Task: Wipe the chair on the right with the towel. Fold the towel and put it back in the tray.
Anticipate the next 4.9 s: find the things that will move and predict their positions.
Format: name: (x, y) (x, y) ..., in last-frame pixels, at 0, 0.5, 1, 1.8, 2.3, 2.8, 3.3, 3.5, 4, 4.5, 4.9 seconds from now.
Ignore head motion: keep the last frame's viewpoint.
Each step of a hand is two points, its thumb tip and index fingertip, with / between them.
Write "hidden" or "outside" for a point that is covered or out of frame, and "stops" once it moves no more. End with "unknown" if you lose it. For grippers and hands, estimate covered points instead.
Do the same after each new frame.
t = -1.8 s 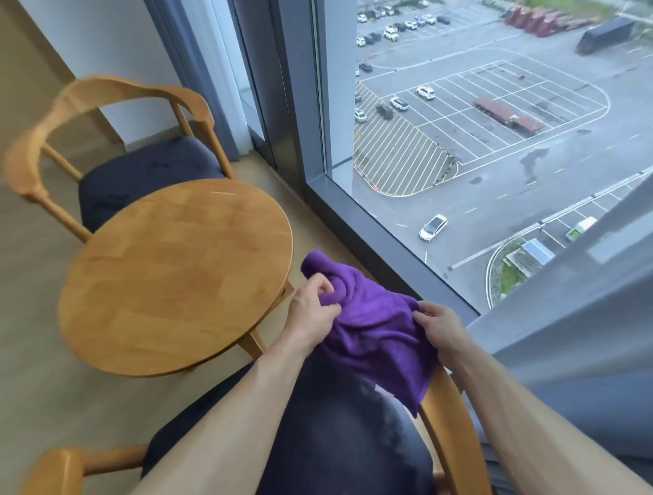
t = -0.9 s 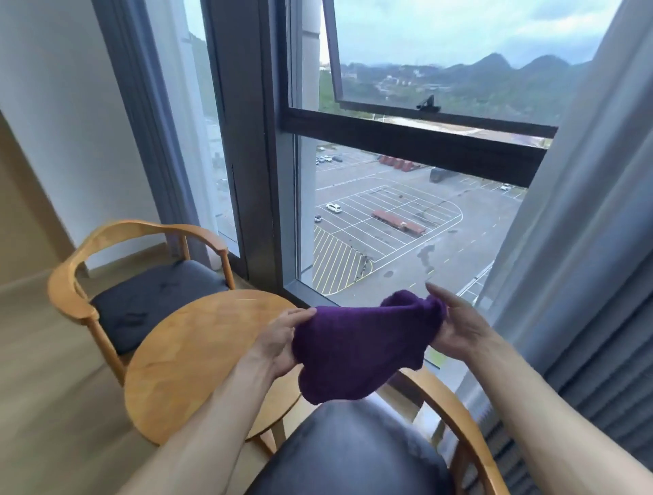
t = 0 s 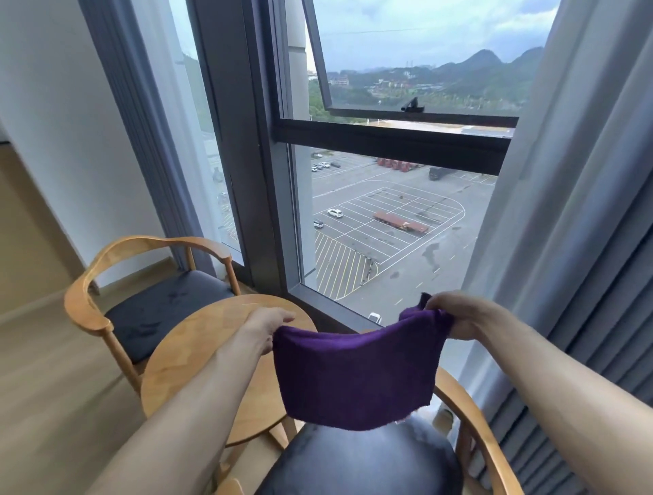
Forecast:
purple towel: (357, 373) (367, 376) (387, 339) (367, 344) (383, 307) (384, 435) (374, 486) (369, 462) (368, 460) (365, 461) (380, 401)
left hand: (298, 320)/(296, 323) (337, 342)/(333, 352) (392, 278)/(388, 268) (307, 243)/(319, 250) (307, 245)/(304, 254) (284, 381)/(286, 395) (296, 429)/(301, 442) (312, 407)/(317, 410) (322, 403)/(331, 399) (328, 403)/(331, 399) (322, 367)/(322, 370)
right hand: (427, 318)/(424, 311) (410, 264)/(404, 251) (370, 257)/(387, 258) (475, 282)/(459, 285) (473, 258)/(475, 250) (499, 438)/(500, 444) (476, 456)/(463, 463) (458, 442)/(443, 443) (416, 416)/(409, 416) (409, 425)/(409, 423) (447, 405)/(440, 401)

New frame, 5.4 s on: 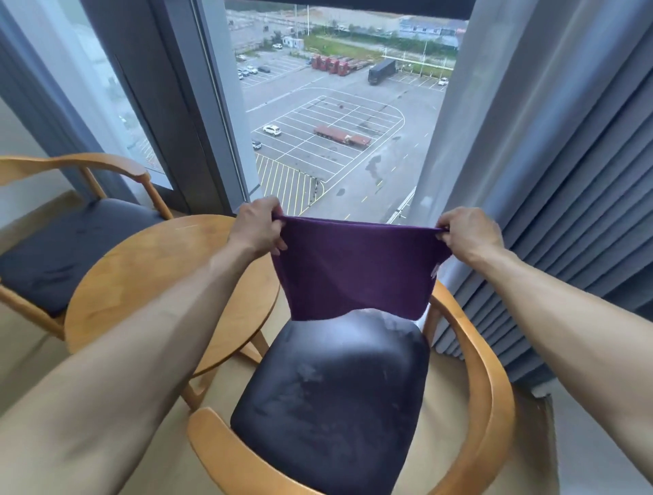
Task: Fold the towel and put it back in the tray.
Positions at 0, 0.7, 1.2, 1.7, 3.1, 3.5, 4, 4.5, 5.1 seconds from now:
purple towel: (357, 267) (356, 304) (347, 364) (347, 359) (381, 361) (366, 299) (353, 353) (362, 308) (270, 252)
left hand: (274, 222)/(280, 222) (288, 301)/(289, 299) (289, 361)/(291, 362) (302, 328)/(302, 323) (372, 338)/(357, 331) (336, 306)/(342, 298) (326, 366)/(330, 358) (346, 303)/(350, 296) (226, 222)/(251, 230)
right hand: (443, 232)/(435, 231) (433, 316)/(428, 311) (412, 370)/(409, 377) (394, 343)/(396, 336) (388, 345)/(399, 341) (382, 313)/(390, 304) (378, 374)/(376, 369) (374, 300)/(368, 302) (298, 236)/(287, 227)

